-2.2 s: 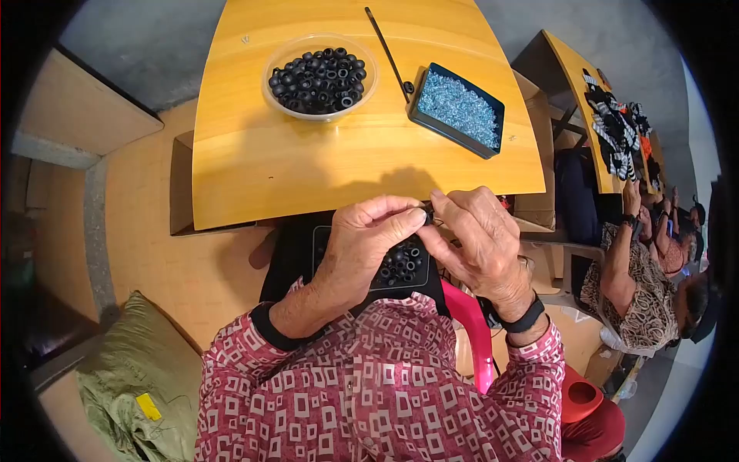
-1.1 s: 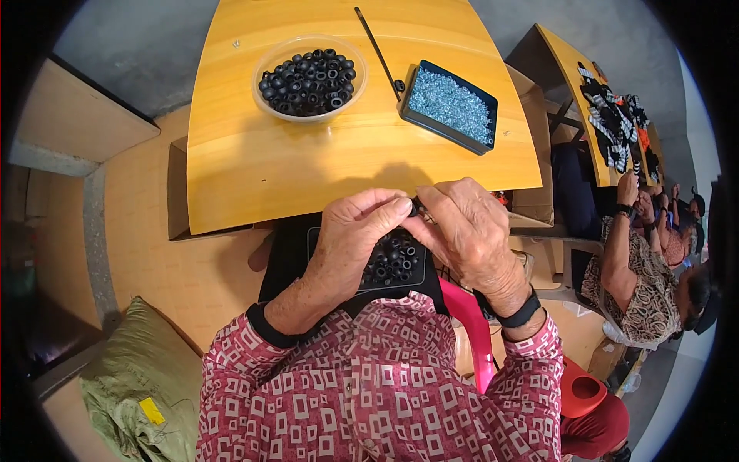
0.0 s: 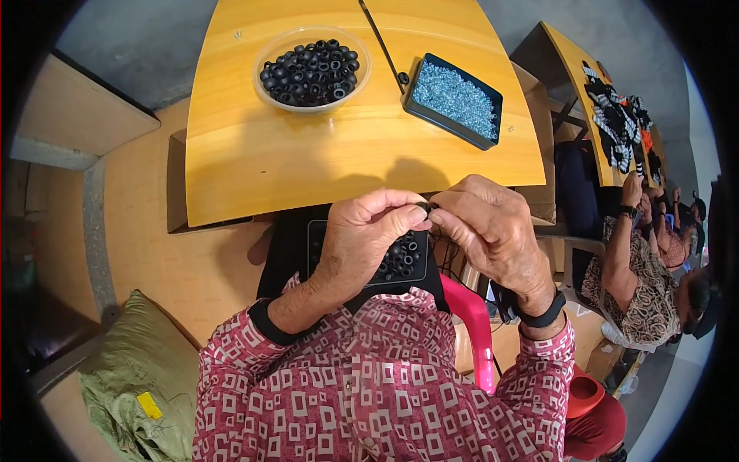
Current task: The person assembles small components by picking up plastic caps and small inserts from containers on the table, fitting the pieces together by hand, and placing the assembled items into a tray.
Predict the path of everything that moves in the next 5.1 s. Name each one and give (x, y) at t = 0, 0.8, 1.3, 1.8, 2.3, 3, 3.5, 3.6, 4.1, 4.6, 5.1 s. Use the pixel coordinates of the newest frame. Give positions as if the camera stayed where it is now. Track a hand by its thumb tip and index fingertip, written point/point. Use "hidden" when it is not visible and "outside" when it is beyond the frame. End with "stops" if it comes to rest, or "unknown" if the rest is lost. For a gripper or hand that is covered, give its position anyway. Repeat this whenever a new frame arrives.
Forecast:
black round plastic cap: (425, 209) (423, 209) (420, 209) (416, 207) (423, 206) (420, 208) (415, 211) (411, 208) (438, 193) (380, 198) (162, 183)
left hand: (418, 211)/(424, 203) (414, 211)/(422, 206) (410, 205)/(421, 206) (408, 203)/(416, 201) (410, 200)/(419, 198) (412, 212)/(415, 207) (411, 216)/(415, 218) (406, 212)/(412, 215) (400, 190)/(414, 193) (367, 198)/(380, 184) (150, 187)/(158, 176)
right hand: (441, 220)/(446, 208) (424, 224)/(434, 190) (420, 218)/(431, 192) (410, 223)/(420, 186) (423, 219)/(434, 198) (426, 218)/(437, 196) (418, 225)/(428, 211) (415, 221)/(426, 209) (427, 198)/(440, 177) (400, 226)/(411, 199) (423, 213)/(419, 198)

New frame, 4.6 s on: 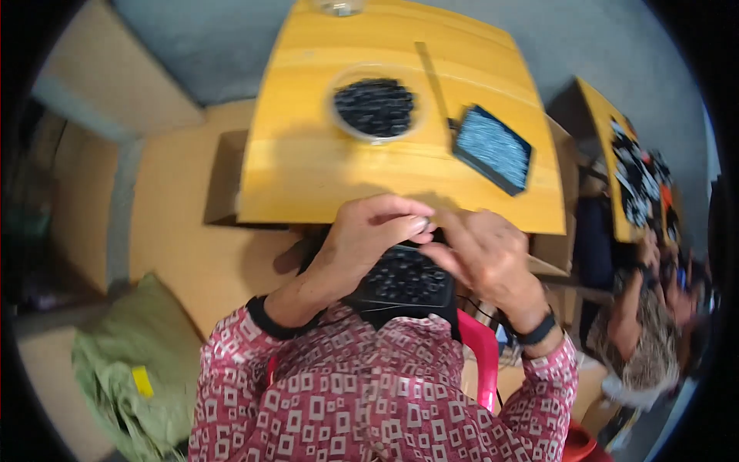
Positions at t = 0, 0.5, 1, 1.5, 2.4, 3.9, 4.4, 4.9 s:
black round plastic cap: (425, 224) (218, 172) hidden hidden hidden hidden hidden hidden
black round plastic cap: hidden hidden hidden hidden (398, 256) (440, 246) (440, 237) (434, 232)
left hand: (415, 222)/(426, 213) (207, 172)/(215, 165) (239, 190)/(242, 171) (355, 240)/(363, 225) (391, 261)/(397, 242) (437, 247)/(441, 237) (433, 237)/(439, 225) (430, 232)/(436, 221)
right hand: (438, 252)/(452, 229) (457, 244)/(457, 230) (454, 260)/(457, 246) (426, 262)/(422, 247) (413, 274)/(414, 254) unknown

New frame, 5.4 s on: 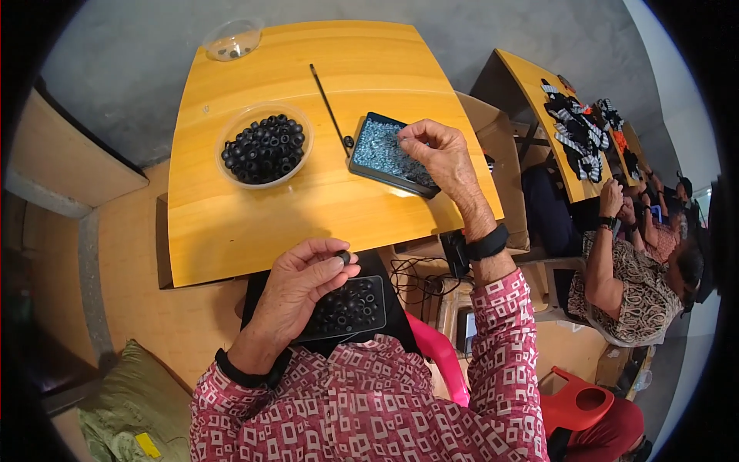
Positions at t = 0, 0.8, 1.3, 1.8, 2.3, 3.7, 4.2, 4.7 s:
black round plastic cap: (342, 258) (345, 256) (343, 256) (342, 256) (343, 261) (362, 253) (366, 254) (360, 254)
left hand: (336, 259)/(343, 244) (338, 259)/(346, 243) (338, 257)/(345, 244) (336, 258)/(343, 244) (337, 262)/(343, 248) (353, 260)/(359, 233) stops
right hand: (403, 144)/(401, 140) (424, 138)/(415, 132) (420, 141)/(421, 136) (383, 147)/(380, 137) (407, 140)/(404, 134) (377, 256)/(378, 249) (383, 251)/(385, 244) (375, 249)/(375, 239)

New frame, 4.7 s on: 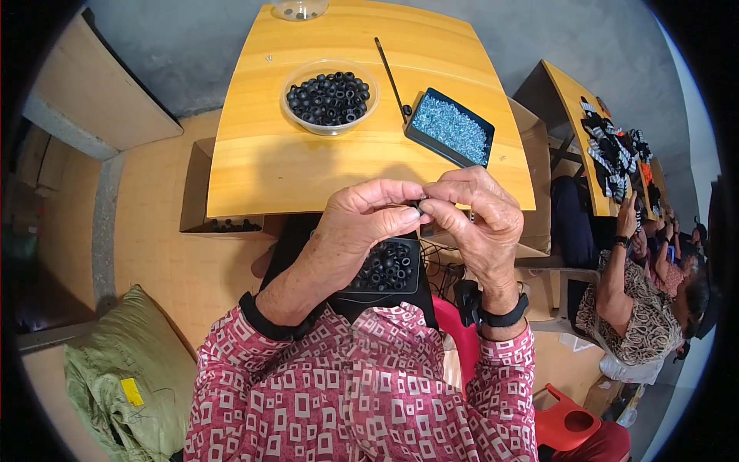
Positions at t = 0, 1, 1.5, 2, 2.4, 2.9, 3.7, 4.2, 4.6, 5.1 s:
left hand: (411, 213)/(420, 192) (393, 199)/(401, 184) (396, 198)/(403, 189) (400, 198)/(411, 185) (399, 200)/(406, 185) (400, 200)/(404, 187) (398, 200)/(403, 186) (402, 205)/(406, 190) (400, 211)/(405, 197) (391, 205)/(395, 193)
right hand: (431, 205)/(434, 193) (426, 209)/(428, 200) (432, 206)/(437, 194) (433, 209)/(437, 196) (428, 217)/(427, 194) (423, 219)/(425, 193) (421, 218)/(422, 195) (424, 215)/(431, 207) (419, 221)/(428, 210) (417, 223)/(416, 203)

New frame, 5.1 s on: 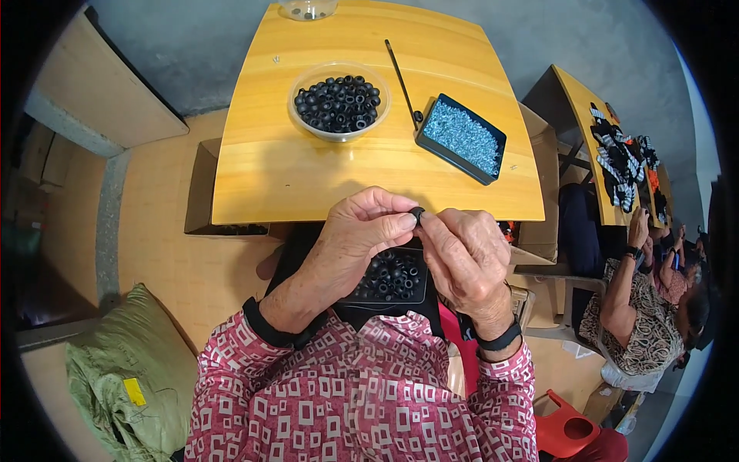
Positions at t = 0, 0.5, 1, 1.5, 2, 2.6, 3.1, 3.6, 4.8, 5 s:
black round plastic cap: (417, 215) (404, 212) (388, 216) (366, 210) (356, 210) (352, 214) (349, 212) (343, 194) (402, 213) (404, 215)
small metal spring: hidden (409, 213) (389, 211) (369, 210) (359, 210) (356, 214) (353, 212) (346, 195) (406, 214) (408, 215)
black plastic insert: hidden hidden hidden hidden hidden hidden (336, 95) (363, 131) (426, 213) (425, 213)
left hand: (404, 218)/(407, 205) (390, 215)/(393, 205) (380, 222)/(383, 210) (357, 212)/(362, 201) (347, 216)/(351, 201) (344, 217)/(349, 206) (340, 216)/(345, 202) (332, 199)/(336, 184) (389, 215)/(394, 201) (390, 216)/(396, 202)
right hand: (429, 237)/(430, 218) (423, 238)/(424, 215) (402, 240)/(398, 213) (403, 197)/(399, 168) (380, 80)/(382, 76) (320, 95)/(330, 91) (339, 88)/(341, 89) (371, 127)/(365, 120) (430, 226)/(431, 208) (434, 228)/(431, 209)

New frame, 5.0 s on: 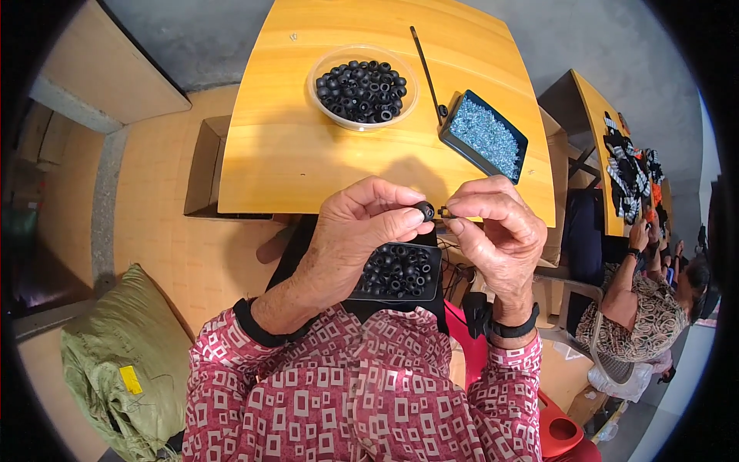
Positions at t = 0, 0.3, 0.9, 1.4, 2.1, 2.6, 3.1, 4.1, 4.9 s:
small metal spring: (428, 213) hidden hidden hidden hidden hidden (418, 222) (423, 209) (435, 199)
black plastic insert: (446, 211) (439, 215) (430, 218) (429, 217) (430, 222) hidden hidden hidden (436, 226)
right hand: (453, 227)/(454, 208) (450, 225)/(447, 209) (445, 225)/(438, 213) (420, 233)/(430, 203) (424, 232)/(437, 204) (421, 240)/(427, 219) (424, 234)/(430, 220) (437, 250)/(445, 235) (438, 238)/(442, 215)

